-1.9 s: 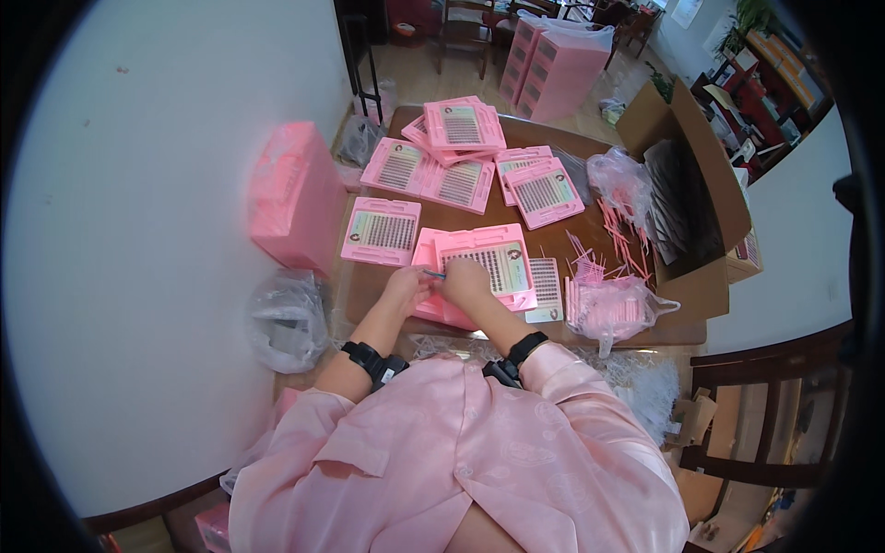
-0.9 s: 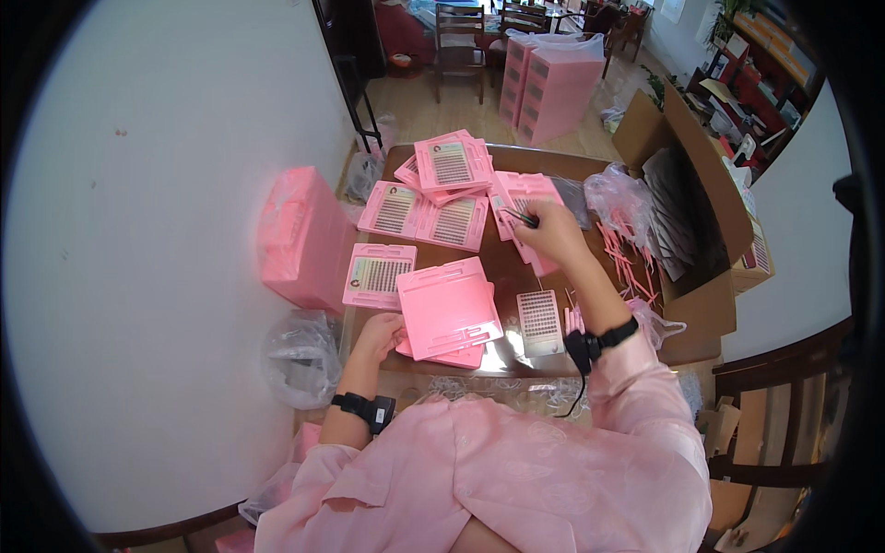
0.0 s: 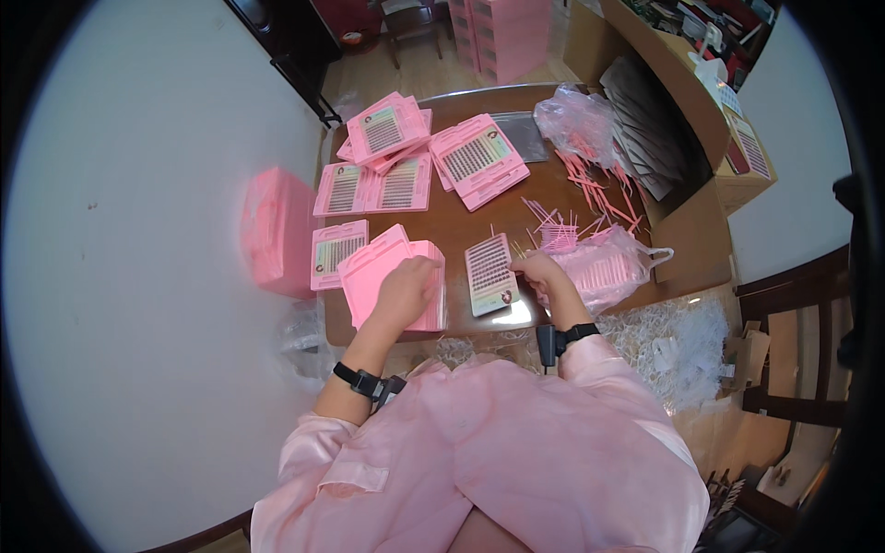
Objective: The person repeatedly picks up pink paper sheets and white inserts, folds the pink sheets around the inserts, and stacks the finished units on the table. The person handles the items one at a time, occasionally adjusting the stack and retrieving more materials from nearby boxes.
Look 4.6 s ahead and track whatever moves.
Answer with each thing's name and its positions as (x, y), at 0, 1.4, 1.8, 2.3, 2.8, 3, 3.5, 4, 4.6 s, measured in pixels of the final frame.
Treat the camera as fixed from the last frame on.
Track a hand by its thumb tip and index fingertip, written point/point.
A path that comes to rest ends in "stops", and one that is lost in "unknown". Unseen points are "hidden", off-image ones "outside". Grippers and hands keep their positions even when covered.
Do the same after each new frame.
white-backed eyelash card: (491, 274) (401, 208) (387, 211) (377, 215) (379, 214) (374, 252) (393, 298) (381, 311) (381, 320)
dark tweezers: hidden (485, 242) (430, 258) (413, 257) (459, 234) (474, 249) (428, 268) (470, 273) (439, 303)
left hand: (435, 289)/(437, 266) (429, 178)/(360, 174) (411, 179)/(345, 174) (405, 184)/(340, 177) (399, 187)/(346, 181) (363, 221)/(386, 187) (362, 273)/(417, 225) (325, 281)/(404, 242) (328, 291)/(394, 241)
right hand: (509, 267)/(510, 269) (485, 244)/(488, 237) (434, 265)/(437, 258) (416, 263)/(419, 256) (459, 241)/(458, 237) (464, 254)/(464, 248) (427, 274)/(427, 273) (464, 280)/(466, 271) (439, 313)/(443, 311)

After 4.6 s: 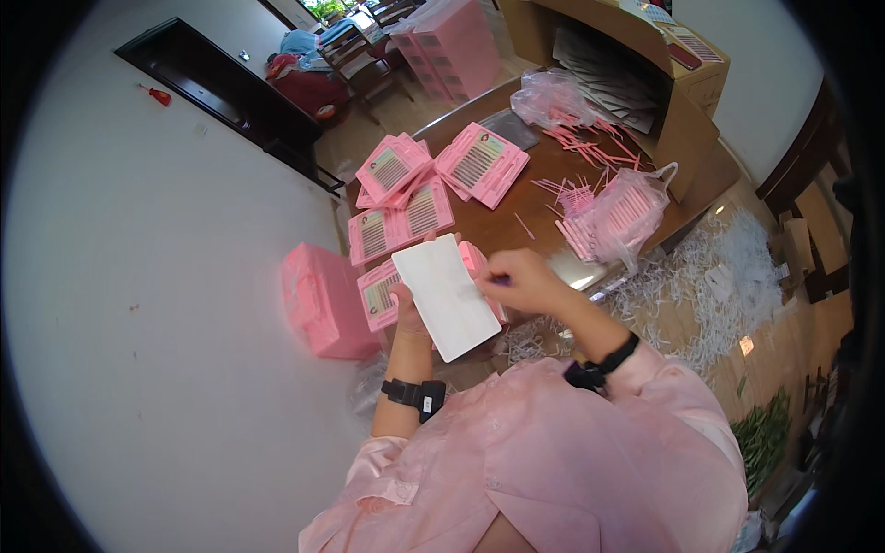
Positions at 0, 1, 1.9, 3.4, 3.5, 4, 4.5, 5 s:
pink plastic tray: (469, 260) (469, 260) (469, 260) (469, 260) (469, 260) (469, 260) (469, 260) (441, 294)
white-backed eyelash card: (447, 297) (440, 298) (464, 301) (460, 295) (451, 288) (422, 272) (416, 287) (450, 280)
dark tweezers: (494, 279) (478, 245) (444, 278) (457, 280) (481, 282) (474, 279) (467, 276) (470, 242)
left hand: (390, 287)/(435, 237) (378, 289)/(430, 243) (412, 280)/(460, 254) (431, 288)/(444, 246) (442, 283)/(423, 242) (444, 295)/(388, 240) (358, 277)/(395, 281) (420, 314)/(433, 315)
right hand: (496, 288)/(499, 286) (477, 248)/(479, 242) (447, 277)/(447, 280) (451, 255)/(448, 274) (472, 264)/(475, 285) (517, 267)/(524, 265) (450, 286)/(450, 278) (463, 254)/(470, 249)

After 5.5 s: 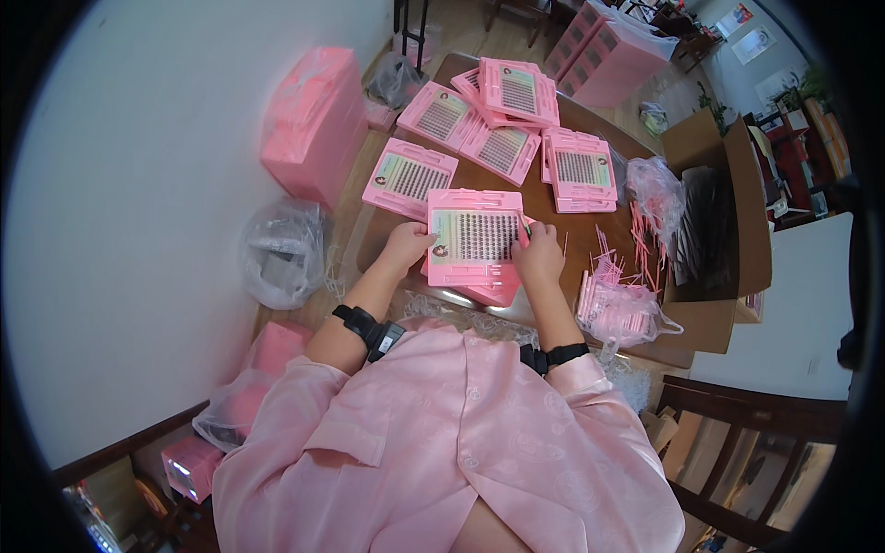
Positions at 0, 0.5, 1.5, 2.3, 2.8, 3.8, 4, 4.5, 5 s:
pink plastic tray: (474, 238) (445, 163) (438, 143) stops
white-backed eyelash card: (474, 236) (445, 162) (437, 143) stops
dark tweezers: (527, 231) (572, 254) (635, 288) hidden hidden hidden hidden hidden hidden
bunch of white eyelash cards: hidden hidden hidden hidden hidden hidden hidden (725, 227) (608, 263)
left hand: (436, 236)/(438, 235) (415, 171)/(417, 173) (414, 207)/(412, 202) (337, 234)/(327, 228) (371, 159)/(364, 152) (445, 181)/(433, 177) (448, 179)/(437, 175) (429, 179)/(422, 170) (439, 199)/(438, 189)
right hand: (519, 243)/(530, 236) (556, 246)/(555, 251) (634, 280)/(630, 283) (682, 260)/(682, 264) (708, 249)/(709, 256) (715, 234)/(720, 237) (719, 239)/(722, 242) (721, 240)/(728, 237) (617, 292)/(623, 275)

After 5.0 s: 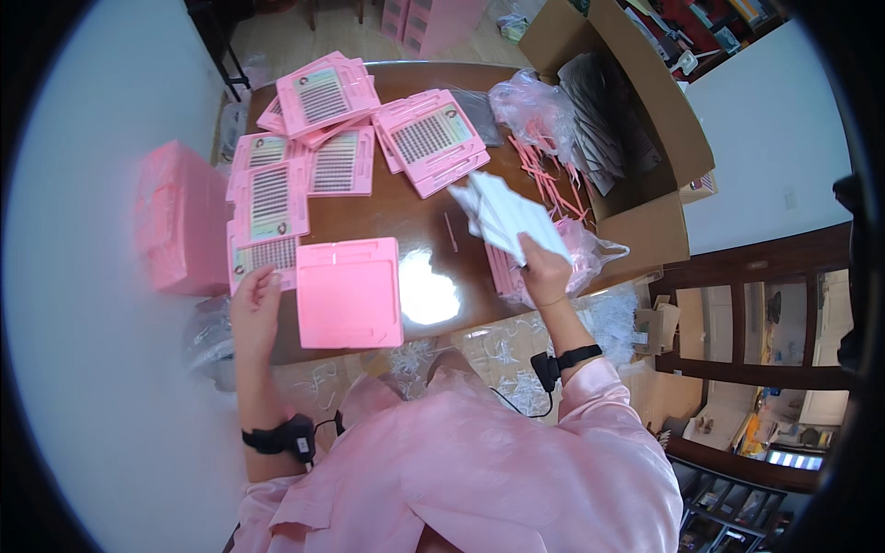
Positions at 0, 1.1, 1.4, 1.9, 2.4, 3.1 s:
dark tweezers: hidden (508, 266) (468, 300) (373, 297) (369, 371) (383, 419)
bunch of white eyelash cards: (509, 218) (487, 271) stops
white-backed eyelash card: hidden (477, 252) (422, 282) (341, 356) (294, 353) (276, 364)
thin adhesive backing strip: hidden hidden hidden (352, 291) (344, 370) (343, 410)
left hand: (275, 279)/(273, 265) (429, 274)/(411, 254) (400, 271)/(406, 232) (298, 330)/(329, 279) (245, 328)/(286, 288) (227, 341)/(269, 302)
right hand: (527, 253)/(524, 234) (485, 302)/(503, 252) (455, 331)/(452, 272) (372, 303)/(371, 297) (380, 380)/(386, 379) (385, 419)/(389, 417)

